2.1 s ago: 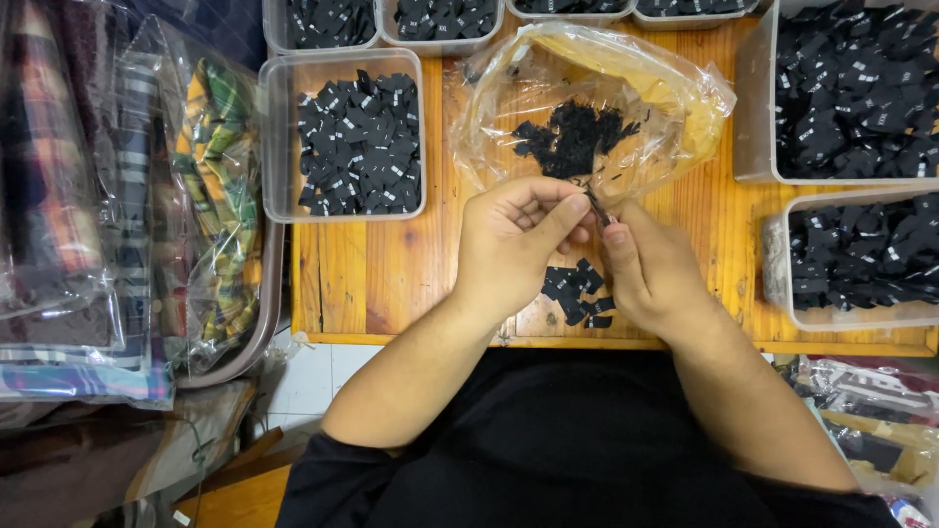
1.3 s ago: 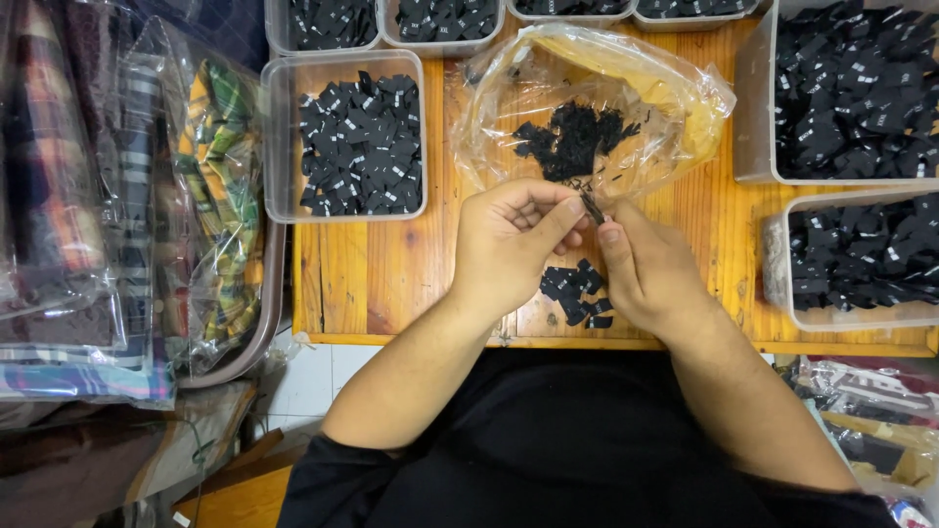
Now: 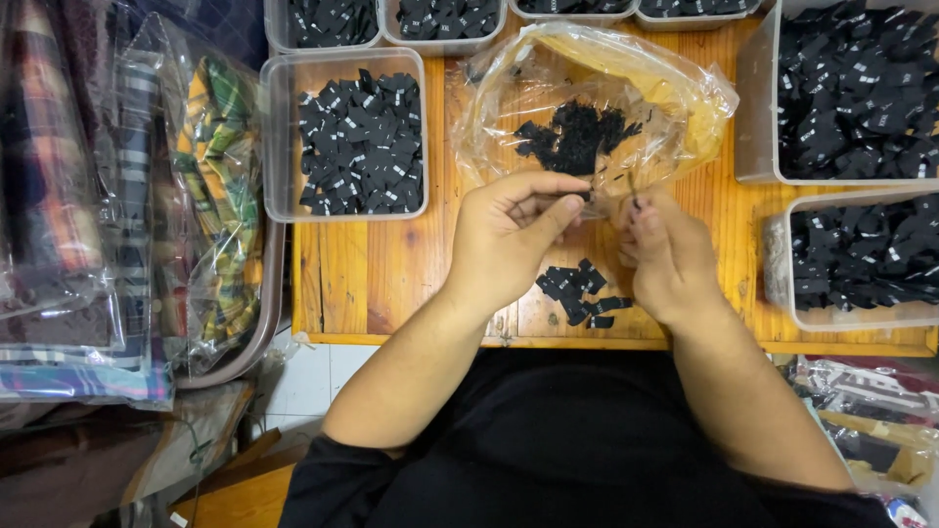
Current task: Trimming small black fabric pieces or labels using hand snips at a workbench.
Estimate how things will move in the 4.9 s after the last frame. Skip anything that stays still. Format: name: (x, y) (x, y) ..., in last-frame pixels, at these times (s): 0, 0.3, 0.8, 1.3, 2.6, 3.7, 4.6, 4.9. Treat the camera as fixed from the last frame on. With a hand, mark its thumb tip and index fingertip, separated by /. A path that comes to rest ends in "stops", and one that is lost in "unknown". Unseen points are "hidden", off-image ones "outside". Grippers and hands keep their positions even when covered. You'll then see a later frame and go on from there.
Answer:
pink-handled thread snips: (638, 207) (668, 224) (660, 214) (658, 206) (611, 228) (603, 226) (597, 206) (616, 203)
small black fabric label: (584, 194) (588, 214) (582, 203) (594, 198) (584, 203) (580, 204) (579, 189) (582, 188)
left hand: (577, 199)/(583, 182) (590, 218)/(593, 176) (581, 217)/(579, 152) (592, 205)/(596, 187) (576, 203)/(581, 192) (579, 208)/(582, 200) (572, 192)/(578, 189) (574, 195)/(581, 190)
right hand: (651, 210)/(616, 232) (621, 222)/(617, 209) (606, 209)/(605, 197) (602, 214)/(602, 208) (606, 230)/(599, 230) (604, 225)/(593, 235) (604, 206)/(596, 239) (630, 200)/(606, 240)

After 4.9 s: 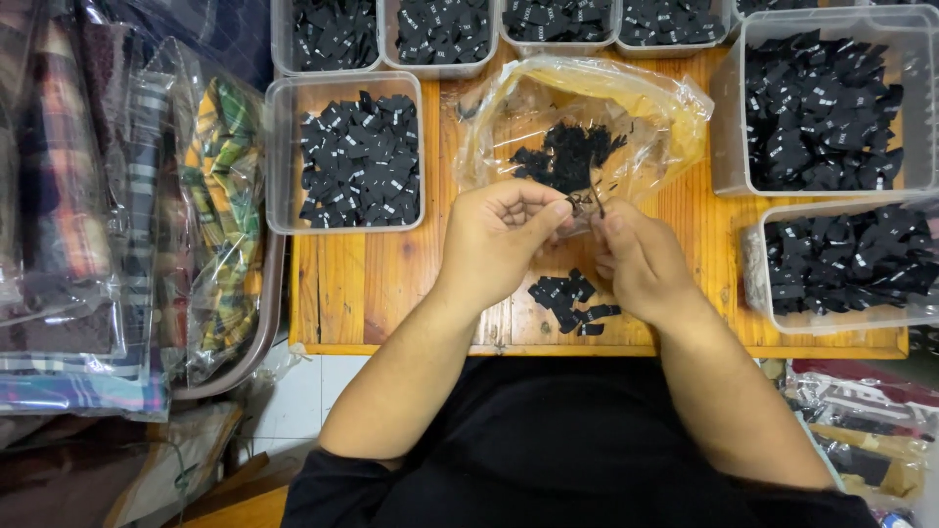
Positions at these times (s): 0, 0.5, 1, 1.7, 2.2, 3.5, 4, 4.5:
pink-handled thread snips: (603, 214) (611, 223) (645, 217) stops
small black fabric label: (571, 199) (567, 200) (564, 203) (431, 162) hidden hidden hidden hidden
small black fabric label: hidden hidden hidden hidden hidden (559, 265) (588, 217) (595, 215)
left hand: (563, 205)/(570, 201) (558, 206)/(564, 194) (546, 210)/(570, 188) (428, 170)/(428, 149) (322, 39)/(326, 26) (540, 274)/(542, 262) (573, 223)/(574, 213) (588, 216)/(594, 205)
right hand: (616, 211)/(594, 250) (622, 224)/(591, 247) (601, 226)/(597, 211) (608, 226)/(605, 212) (602, 225)/(598, 220) (605, 226)/(607, 206) (604, 228)/(605, 214) (605, 221)/(601, 212)

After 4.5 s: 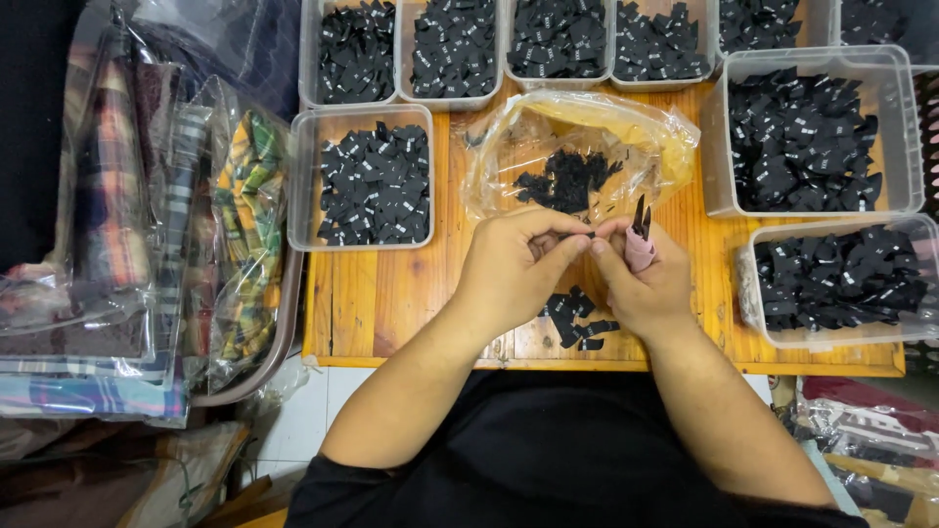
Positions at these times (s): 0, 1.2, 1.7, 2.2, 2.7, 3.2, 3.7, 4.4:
pink-handled thread snips: (640, 242) (596, 246) (596, 244) (596, 242) (593, 240) (629, 228) (622, 235) (619, 238)
small black fabric label: (590, 235) (582, 222) (581, 220) (581, 220) (578, 219) (572, 208) (569, 220) (559, 211)
left hand: (583, 235)/(588, 224) (574, 222)/(578, 217) (574, 222)/(579, 218) (575, 223)/(578, 220) (572, 221)/(578, 219) (564, 215)/(573, 194) (566, 223)/(563, 212) (567, 218)/(562, 193)
right hand: (601, 241)/(597, 232) (602, 249)/(582, 258) (605, 246)/(583, 261) (607, 245)/(585, 260) (602, 241)/(587, 267) (641, 227)/(610, 261) (634, 231)/(604, 262) (629, 234)/(601, 265)

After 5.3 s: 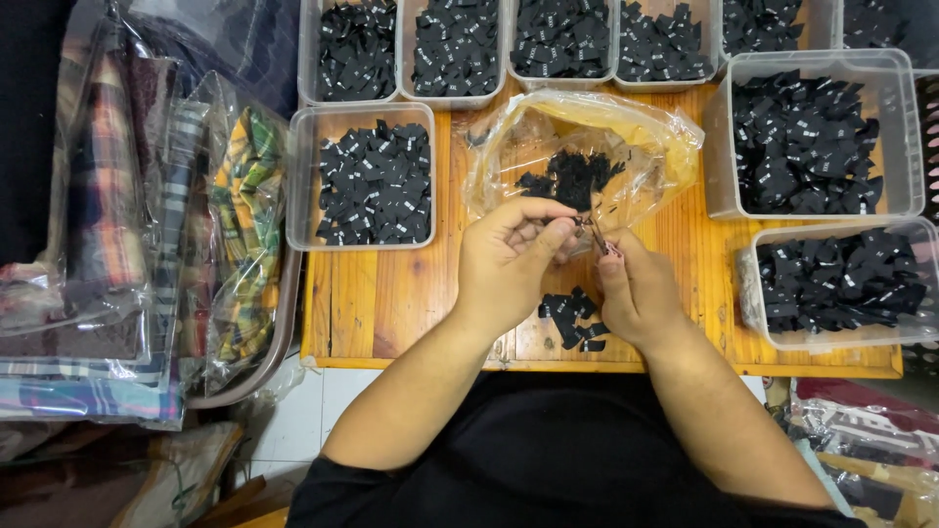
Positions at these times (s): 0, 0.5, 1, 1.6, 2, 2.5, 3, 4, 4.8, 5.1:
pink-handled thread snips: (606, 249) (600, 251) (600, 252) (598, 252) (598, 249) (600, 248) (600, 249) (663, 257) (847, 279) (834, 291)
small black fabric label: (575, 220) (578, 226) (580, 227) (581, 229) (581, 228) (581, 225) (585, 227) (611, 250) hidden hidden
left hand: (567, 220)/(573, 207) (572, 229)/(573, 215) (575, 230)/(576, 216) (577, 232)/(577, 217) (577, 230)/(577, 217) (576, 231)/(577, 217) (581, 234)/(581, 220) (603, 253)/(612, 234) (594, 302)/(603, 296) (578, 303)/(585, 294)
right hand: (609, 256)/(594, 264) (594, 256)/(588, 254) (597, 256)/(589, 258) (597, 255)/(584, 261) (601, 252)/(587, 262) (604, 253)/(588, 263) (604, 252)/(586, 263) (618, 255)/(617, 249) (833, 275)/(836, 281) (820, 288)/(819, 275)

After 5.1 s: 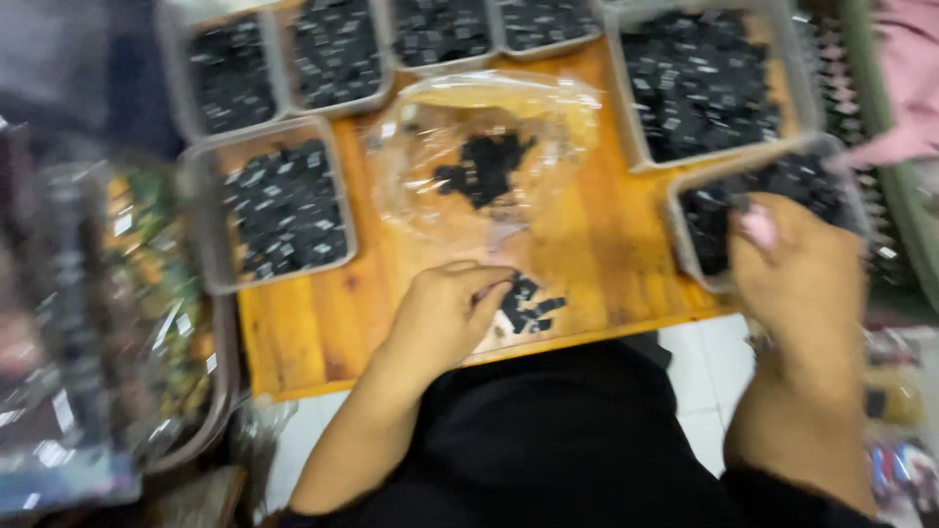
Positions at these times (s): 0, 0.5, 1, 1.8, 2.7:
pink-handled thread snips: (754, 220) (692, 263) (623, 274) (604, 268) (548, 281)
left hand: (506, 286)/(513, 274) (491, 307)/(498, 282) (498, 295)/(504, 284) (493, 281)/(497, 270) (502, 271)/(506, 265)
right hand: (741, 219)/(739, 206) (652, 256)/(647, 234) (594, 271)/(585, 245) (573, 278)/(567, 244) (550, 290)/(542, 290)

